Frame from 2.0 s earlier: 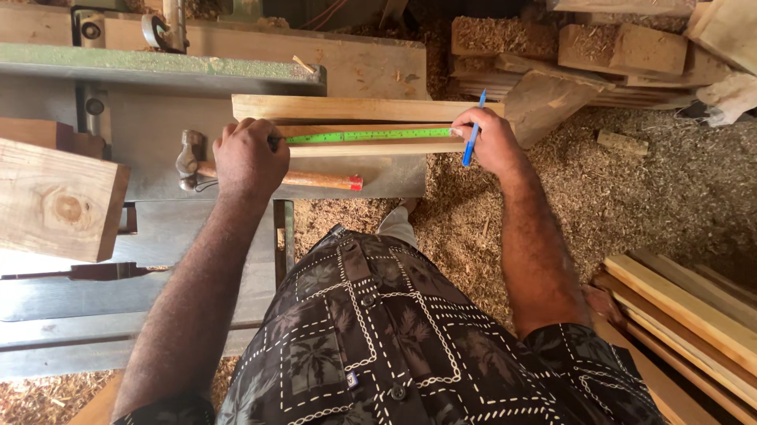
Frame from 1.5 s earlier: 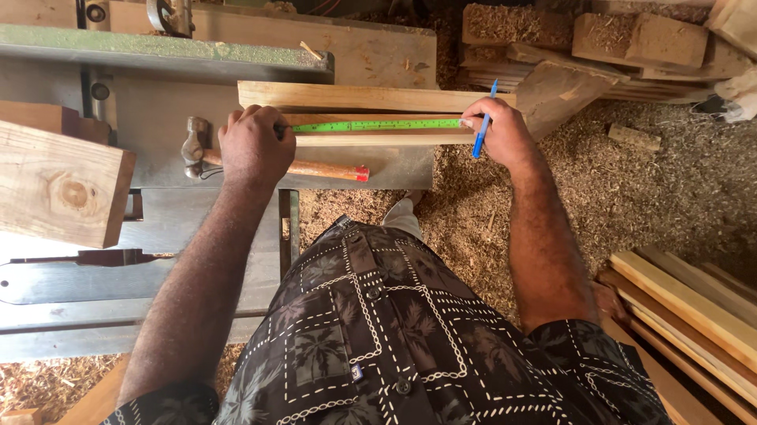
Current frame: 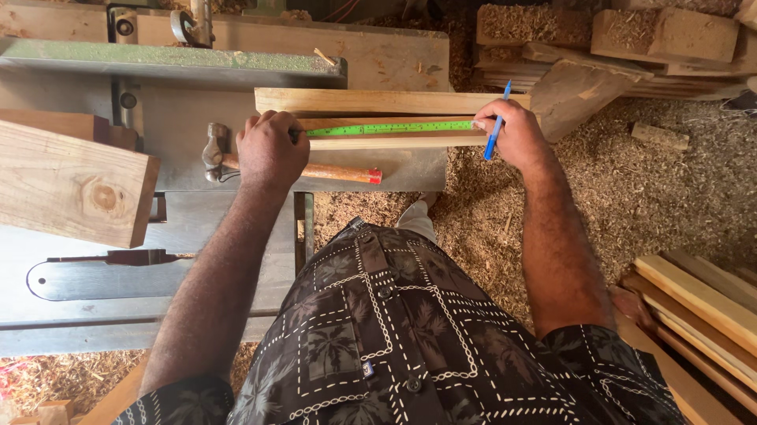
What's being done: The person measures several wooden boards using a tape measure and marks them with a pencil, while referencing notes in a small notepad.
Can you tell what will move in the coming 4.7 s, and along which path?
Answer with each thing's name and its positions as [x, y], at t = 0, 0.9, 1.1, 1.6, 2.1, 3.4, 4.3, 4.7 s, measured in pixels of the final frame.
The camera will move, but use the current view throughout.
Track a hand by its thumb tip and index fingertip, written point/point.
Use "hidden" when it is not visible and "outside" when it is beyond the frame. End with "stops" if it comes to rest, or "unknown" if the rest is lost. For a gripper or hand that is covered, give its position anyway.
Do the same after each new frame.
tape measure with green blade: [383, 128] [382, 127] [383, 127] [370, 131] stops
left hand: [297, 137]/[296, 137] [297, 138]/[294, 135] [297, 137]/[295, 134] [264, 139]/[266, 132] [267, 138]/[269, 133] stops

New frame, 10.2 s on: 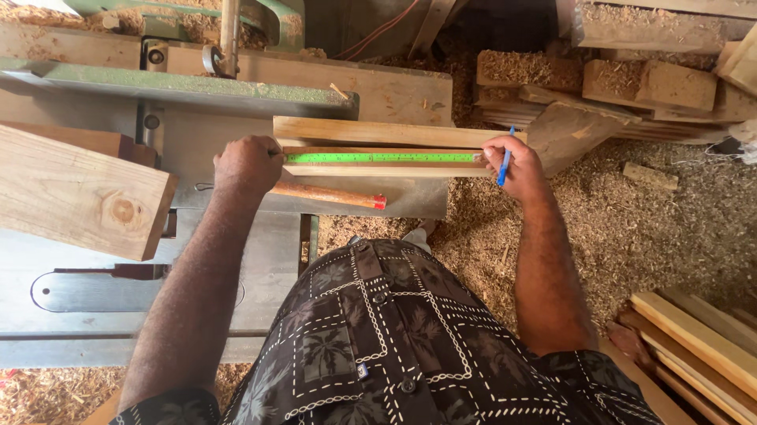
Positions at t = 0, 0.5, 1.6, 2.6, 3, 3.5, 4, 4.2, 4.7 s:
blue pen: [506, 158] [527, 158] [402, 168] [403, 166] [402, 168] [402, 179] [493, 169] [513, 159] [501, 149]
right hand: [485, 150]/[484, 147] [507, 145]/[507, 125] [376, 167]/[374, 158] [375, 165]/[373, 159] [375, 167]/[372, 161] [380, 176]/[375, 170] [484, 155]/[478, 140] [496, 148]/[498, 131] [475, 148]/[481, 136]

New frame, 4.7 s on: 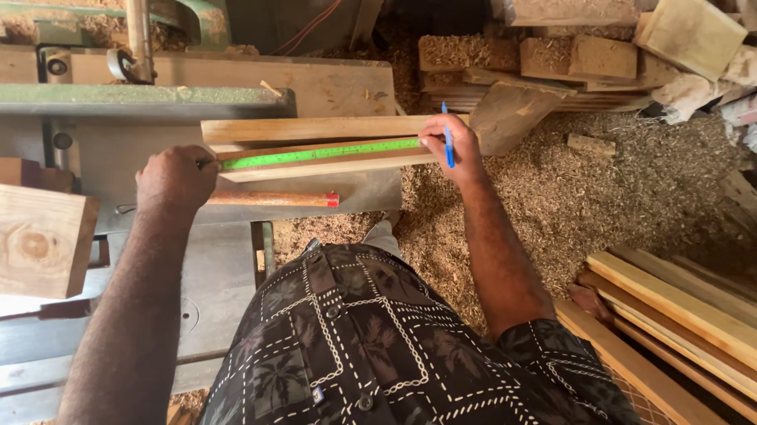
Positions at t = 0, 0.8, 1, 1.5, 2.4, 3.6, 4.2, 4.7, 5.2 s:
right hand: [422, 137]/[426, 124] [422, 139]/[426, 127] [421, 141]/[425, 128] [420, 141]/[425, 129] [419, 147]/[418, 132] [430, 142]/[433, 140] stops

